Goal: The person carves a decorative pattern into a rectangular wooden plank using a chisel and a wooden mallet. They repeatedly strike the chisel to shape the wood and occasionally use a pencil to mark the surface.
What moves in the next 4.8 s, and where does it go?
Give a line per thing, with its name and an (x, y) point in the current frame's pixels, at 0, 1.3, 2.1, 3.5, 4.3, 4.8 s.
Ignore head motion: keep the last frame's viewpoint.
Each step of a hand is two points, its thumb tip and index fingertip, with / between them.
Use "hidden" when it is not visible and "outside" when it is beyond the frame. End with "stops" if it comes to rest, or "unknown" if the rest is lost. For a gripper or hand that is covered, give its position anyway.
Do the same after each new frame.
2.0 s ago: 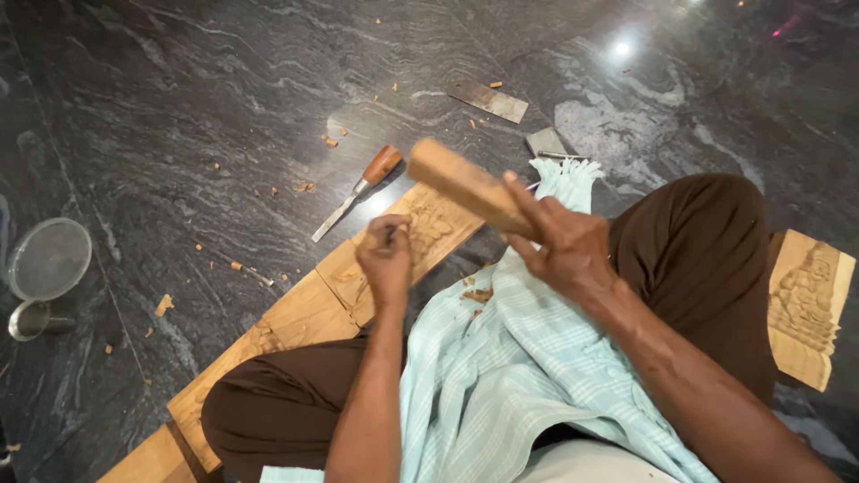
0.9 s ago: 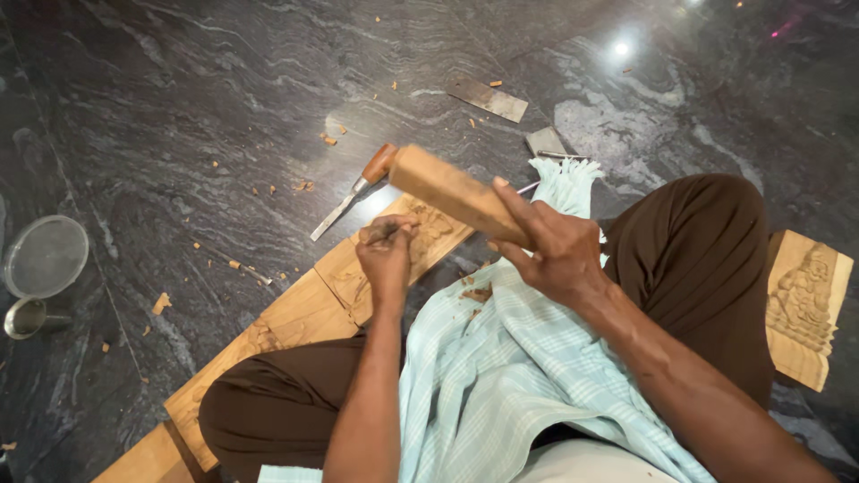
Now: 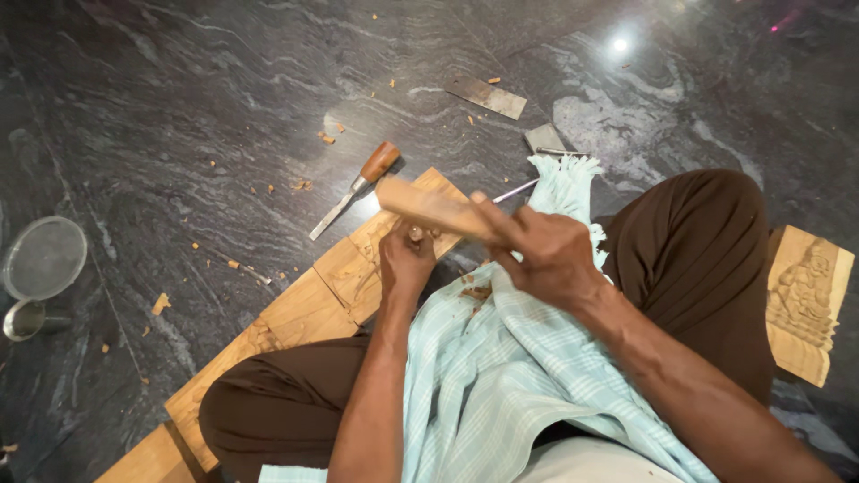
wooden block mallet: (450, 216) (437, 224) (482, 176) (481, 173) (466, 181) (433, 210)
small grey-handled chisel: (415, 235) hidden (391, 231) (399, 226) (395, 225) (404, 228)
right hand: (488, 251)/(477, 197) (481, 255)/(471, 205) (500, 233)/(518, 164) (500, 230)/(521, 160) (490, 235)/(511, 165) (477, 240)/(463, 189)

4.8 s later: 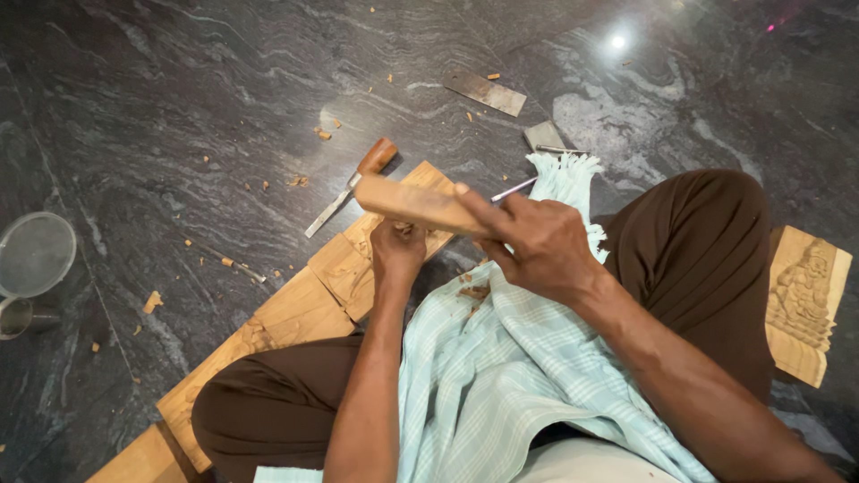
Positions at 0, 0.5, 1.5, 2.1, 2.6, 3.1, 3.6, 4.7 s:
wooden block mallet: (432, 209) (482, 164) (577, 146) (570, 174) (520, 217) (512, 225) (530, 211) (534, 210)
small grey-handled chisel: (401, 228) (359, 230) (464, 199) (464, 203) (464, 208) (452, 204) (460, 201) (462, 203)
left hand: (420, 221)/(418, 215) (373, 211)/(375, 210) (497, 191)/(483, 194) (487, 192)/(482, 195) (486, 210)/(485, 203) (479, 206)/(483, 206) (486, 200)/(487, 195) (486, 202)/(490, 198)
right hand: (476, 240)/(463, 188) (497, 221)/(519, 153) (567, 190)/(572, 193) (547, 234)/(572, 206) (507, 268)/(542, 217) (502, 265)/(516, 222) (514, 260)/(543, 208) (518, 254)/(542, 206)

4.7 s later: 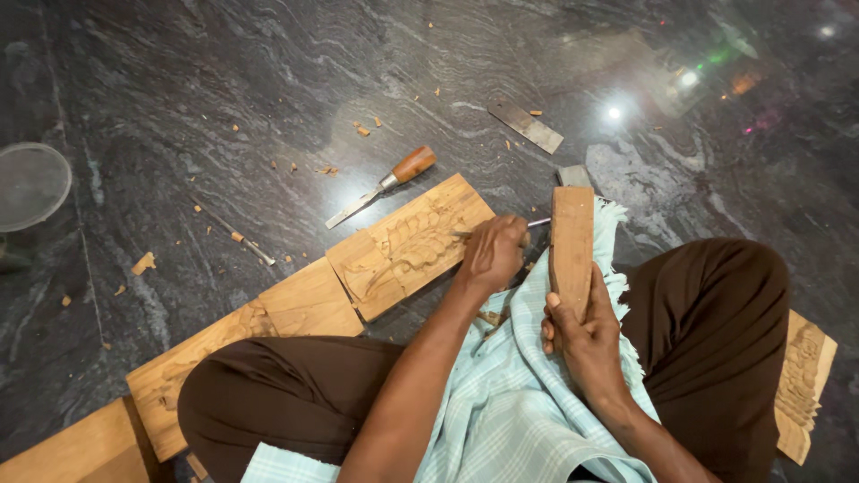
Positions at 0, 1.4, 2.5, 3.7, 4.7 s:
wooden block mallet: (572, 258) (565, 259) (549, 258) (542, 279) (545, 256)
small grey-handled chisel: (490, 236) (488, 237) (479, 233) (330, 248) (491, 227)
left hand: (514, 240)/(519, 238) (510, 241)/(517, 243) (499, 236)/(504, 236) (333, 226)/(321, 202) (517, 230)/(520, 210)
right hand: (551, 298)/(577, 256) (548, 303)/(579, 259) (535, 296)/(557, 254) (539, 296)/(532, 286) (536, 265)/(533, 277)

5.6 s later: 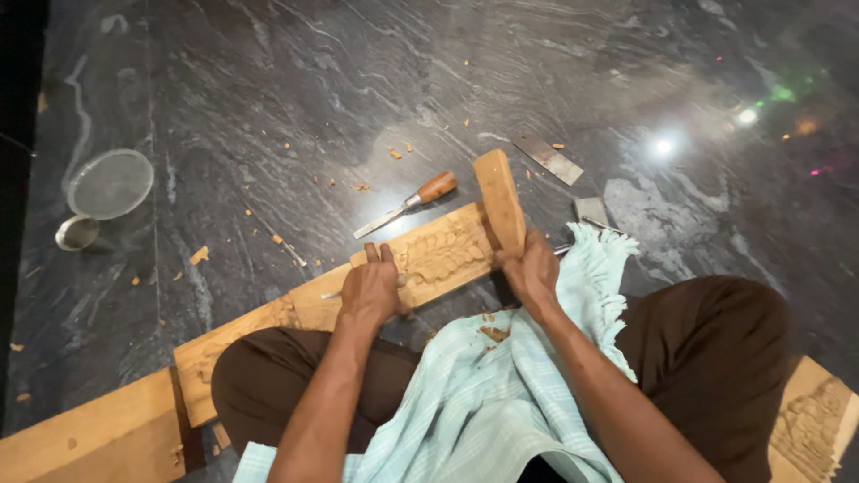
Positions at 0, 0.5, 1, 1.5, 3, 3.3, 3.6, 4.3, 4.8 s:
wooden block mallet: (502, 205) (515, 218) (505, 207) (461, 246) (421, 193) (432, 221) (442, 222) (520, 208) (511, 208)
small grey-handled chisel: hidden hidden (386, 237) (328, 224) (310, 282) (317, 267) (303, 217) (446, 234) (434, 235)
plank with carved leaf pattern: (436, 258) (444, 259) (433, 250) (402, 259) (378, 236) (389, 260) (392, 260) (378, 244) (378, 244)
left hand: (405, 311)/(379, 245) (388, 263)/(408, 221) (386, 261)/(376, 240) (340, 226)/(330, 218) (320, 273)/(316, 265) (330, 257)/(319, 253) (319, 209)/(319, 212) (468, 222)/(458, 211) (456, 221)/(440, 204)
right hand: (497, 255)/(517, 240) (501, 256)/(521, 246) (497, 255)/(510, 239) (466, 296)/(468, 284) (414, 242)/(432, 224) (426, 271)/(443, 250) (431, 269)/(449, 253) (512, 230)/(517, 240) (506, 231)/(511, 244)

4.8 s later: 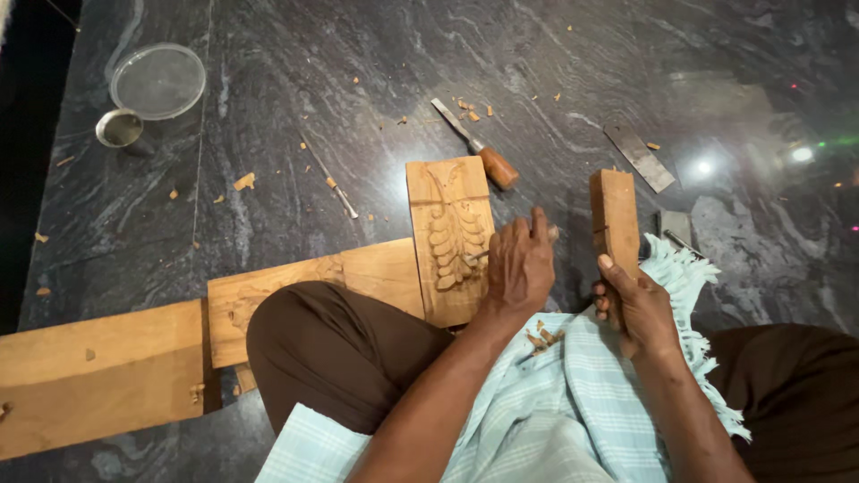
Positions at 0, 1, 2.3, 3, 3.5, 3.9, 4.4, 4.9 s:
wooden block mallet: (616, 235) (615, 236) (613, 228) (602, 229) (603, 230) (602, 231) stops
small grey-handled chisel: (521, 246) (510, 232) (504, 195) (448, 188) (461, 206) (447, 188) (455, 192) (456, 192)
left hand: (551, 236)/(536, 212) (527, 230)/(524, 219) (519, 193)/(503, 163) (449, 172)/(455, 168) (462, 204)/(466, 196) (448, 185)/(454, 177) (461, 186)/(461, 185) (461, 188)/(461, 185)
right hand: (605, 260)/(603, 274) (605, 263)/(604, 275) (596, 269)/(603, 272) (588, 268)/(593, 275) (587, 269)/(594, 274) (587, 270)/(592, 275) stops

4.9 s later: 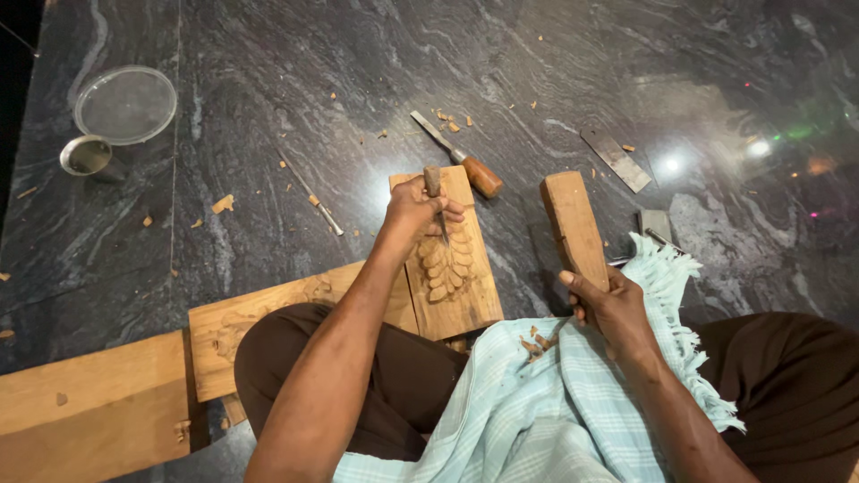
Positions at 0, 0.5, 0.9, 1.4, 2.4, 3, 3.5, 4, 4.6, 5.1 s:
wooden block mallet: (576, 235) (538, 114) (476, 141) (481, 141) (498, 131) (500, 162) (505, 168) (555, 156) (564, 205) (559, 206)
small grey-handled chisel: (438, 201) (446, 203) (444, 204) (451, 205) (454, 210) (462, 208) (463, 210) (453, 208) (460, 178) (455, 206)
left hand: (442, 197)/(442, 195) (449, 203)/(453, 195) (448, 204)/(451, 198) (457, 205)/(459, 196) (463, 210)/(464, 207) (469, 213)/(467, 210) (471, 219)/(469, 214) (464, 213)/(474, 207) (470, 183)/(473, 184) (459, 205)/(459, 205)
right hand: (567, 276)/(575, 279) (536, 187)/(573, 108) (500, 184)/(489, 120) (502, 184)/(494, 124) (512, 179)/(514, 131) (522, 189)/(524, 145) (529, 195)/(528, 150) (563, 200)/(580, 153) (569, 250)/(587, 210) (564, 249)/(581, 211)

